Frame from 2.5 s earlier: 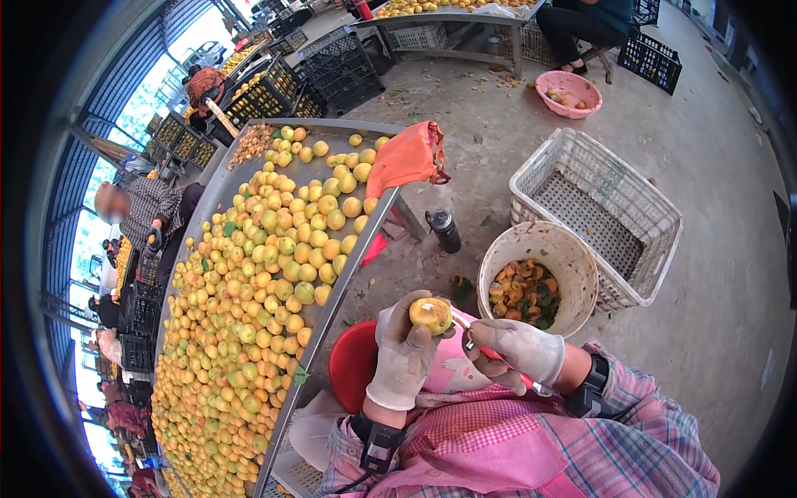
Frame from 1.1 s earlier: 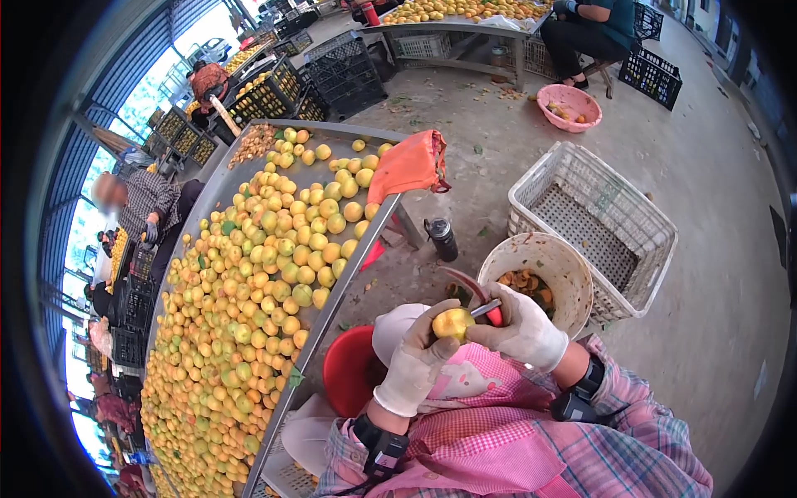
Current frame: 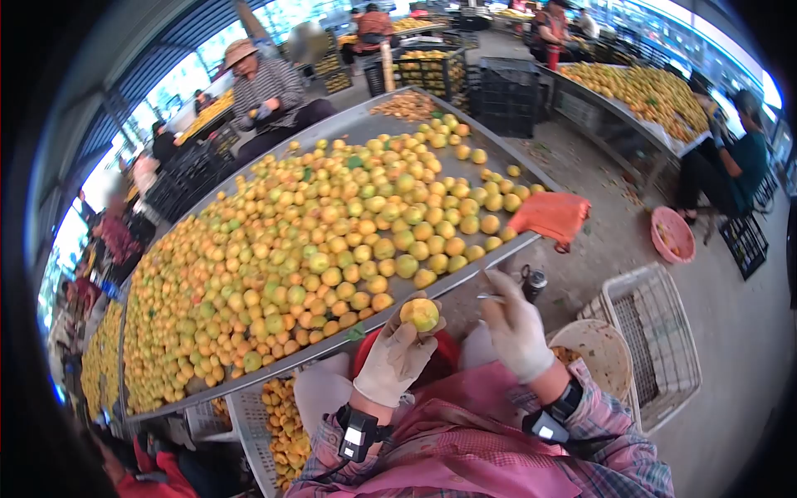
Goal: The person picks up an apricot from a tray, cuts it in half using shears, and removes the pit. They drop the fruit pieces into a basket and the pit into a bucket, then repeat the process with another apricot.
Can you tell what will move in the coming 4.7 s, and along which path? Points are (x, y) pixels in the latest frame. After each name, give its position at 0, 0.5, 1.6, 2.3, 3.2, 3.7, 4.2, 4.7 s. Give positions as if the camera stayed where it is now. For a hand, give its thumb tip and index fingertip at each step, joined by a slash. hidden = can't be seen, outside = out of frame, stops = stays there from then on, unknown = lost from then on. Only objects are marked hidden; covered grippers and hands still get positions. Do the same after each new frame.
yellow apricot: (420, 314) (342, 332) (330, 337) (329, 337) (333, 342) (330, 350) stops
red-handled curved pitting knife: (496, 299) (371, 337) (347, 345) (352, 350) (359, 353) (359, 359) (364, 361) (366, 360)
left hand: (407, 328)/(420, 297) (341, 344)/(344, 312) (337, 354)/(332, 330) (333, 351)/(328, 318) (332, 355)/(335, 328) (321, 358)/(333, 332) (328, 363)/(337, 335) (337, 365)/(336, 335)
right hand: (480, 312)/(483, 283) (376, 350)/(362, 310) (344, 359)/(338, 312) (345, 356)/(345, 306) (349, 361)/(347, 313) (348, 369)/(345, 320) (352, 372)/(348, 325) (354, 373)/(350, 328)

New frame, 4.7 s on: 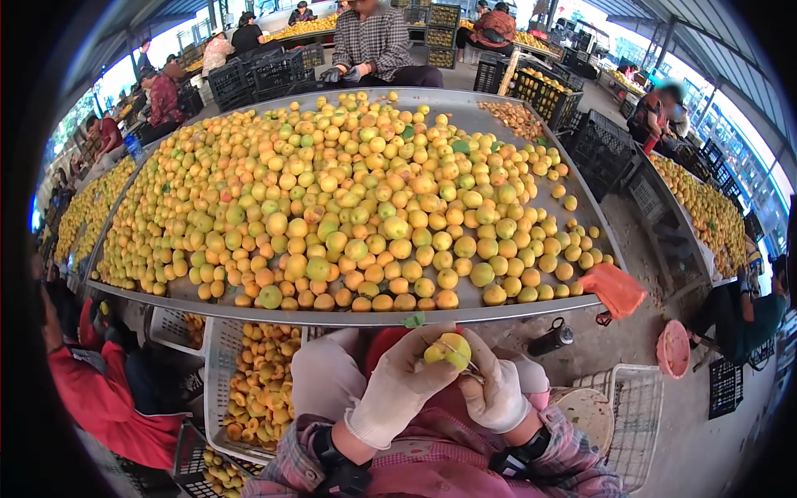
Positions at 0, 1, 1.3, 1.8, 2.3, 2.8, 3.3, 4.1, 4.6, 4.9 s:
yellow apricot: (450, 352) (428, 342) (423, 343) (428, 363) (425, 378) (421, 396) (415, 374) (422, 374) (404, 367) (404, 358)
red-handled curved pitting knife: (476, 372) (455, 363) (443, 363) (444, 378) (444, 393) (439, 407) (435, 390) (453, 380) (448, 383) (434, 374)
left hand: (457, 373)/(451, 334) (448, 360)/(427, 328) (435, 356)/(423, 327) (438, 377)/(425, 351) (431, 388)/(425, 366) (424, 404)/(422, 383) (419, 383)/(419, 369) (410, 362)/(433, 369) (387, 355)/(411, 357) (389, 351)/(410, 347)
right hand: (456, 382)/(468, 333) (440, 369)/(455, 323) (431, 369)/(446, 324) (426, 385)/(426, 338) (422, 403)/(415, 360) (417, 420)/(407, 379) (418, 401)/(417, 348) (432, 386)/(441, 343) (439, 386)/(434, 369) (428, 381)/(437, 344)

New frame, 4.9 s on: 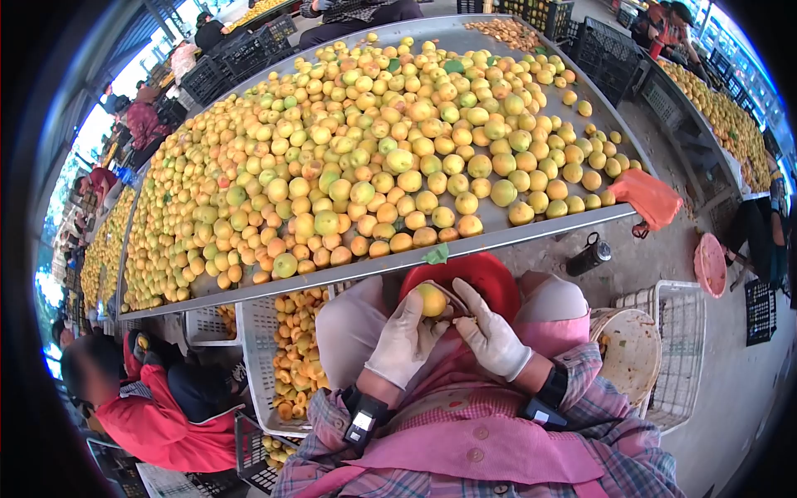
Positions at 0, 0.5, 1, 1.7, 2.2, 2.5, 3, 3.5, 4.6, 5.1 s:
yellow apricot: (430, 300) (432, 304) (435, 303) (422, 318) (433, 320) (434, 323) (448, 319) (453, 322) (448, 333) (388, 315)
red-handled curved pitting knife: (464, 314) (461, 316) (462, 317) (496, 294) (462, 310) (459, 314) (470, 309) (472, 307) (468, 316) (448, 302)
left hand: (411, 296)/(434, 287) (428, 305)/(442, 293) (448, 305)/(443, 297) (433, 323)/(434, 309) (456, 332)/(434, 309) (454, 340)/(435, 317) (464, 331)/(443, 308) (463, 330)/(448, 309) (461, 340)/(442, 320) (383, 328)/(378, 294)
right hand: (460, 323)/(463, 278) (453, 327)/(455, 281) (451, 325)/(451, 279) (483, 289)/(472, 272) (440, 319)/(440, 307) (433, 319)/(439, 313) (452, 306)/(454, 302) (454, 302)/(456, 301) (450, 308)/(449, 304) (436, 284)/(427, 286)

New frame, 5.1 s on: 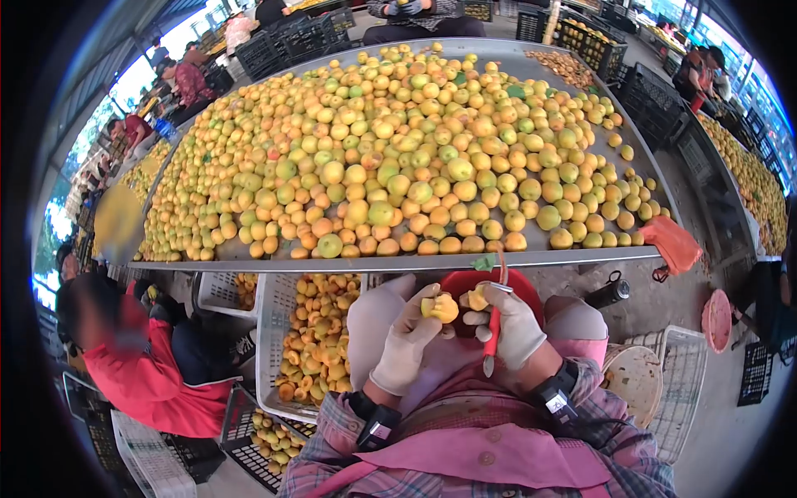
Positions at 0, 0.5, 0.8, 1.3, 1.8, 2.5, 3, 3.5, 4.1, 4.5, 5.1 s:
yellow apricot: (441, 308) (292, 337) (292, 343) (404, 310) (434, 309) (424, 315) (353, 346) (306, 364) (296, 362) (298, 359) (280, 356)
red-handled curved pitting knife: (497, 305) (371, 309) (350, 330) (438, 307) (492, 307) (460, 330) (387, 355) (335, 368) (317, 365) (314, 360) (308, 348)
apricot half: (476, 299) (346, 312) hidden hidden hidden hidden hidden hidden hidden hidden hidden
left hand: (436, 318)/(433, 287) (275, 342)/(294, 328) (269, 345)/(293, 335) (394, 314)/(412, 305) (436, 318)/(439, 289) (428, 326)/(429, 299) (358, 361)/(365, 336) (317, 372)/(310, 355) (301, 368)/(308, 365) (298, 364)/(300, 357) (281, 359)/(278, 349)
right hand: (490, 285)/(478, 287) (353, 302)/(354, 296) (325, 331)/(329, 317) (413, 319)/(412, 297) (489, 295)/(468, 291) (451, 340)/(447, 295) (393, 365)/(370, 325) (341, 378)/(318, 345) (321, 373)/(299, 342) (317, 370)/(304, 341) (293, 352)/(296, 347)

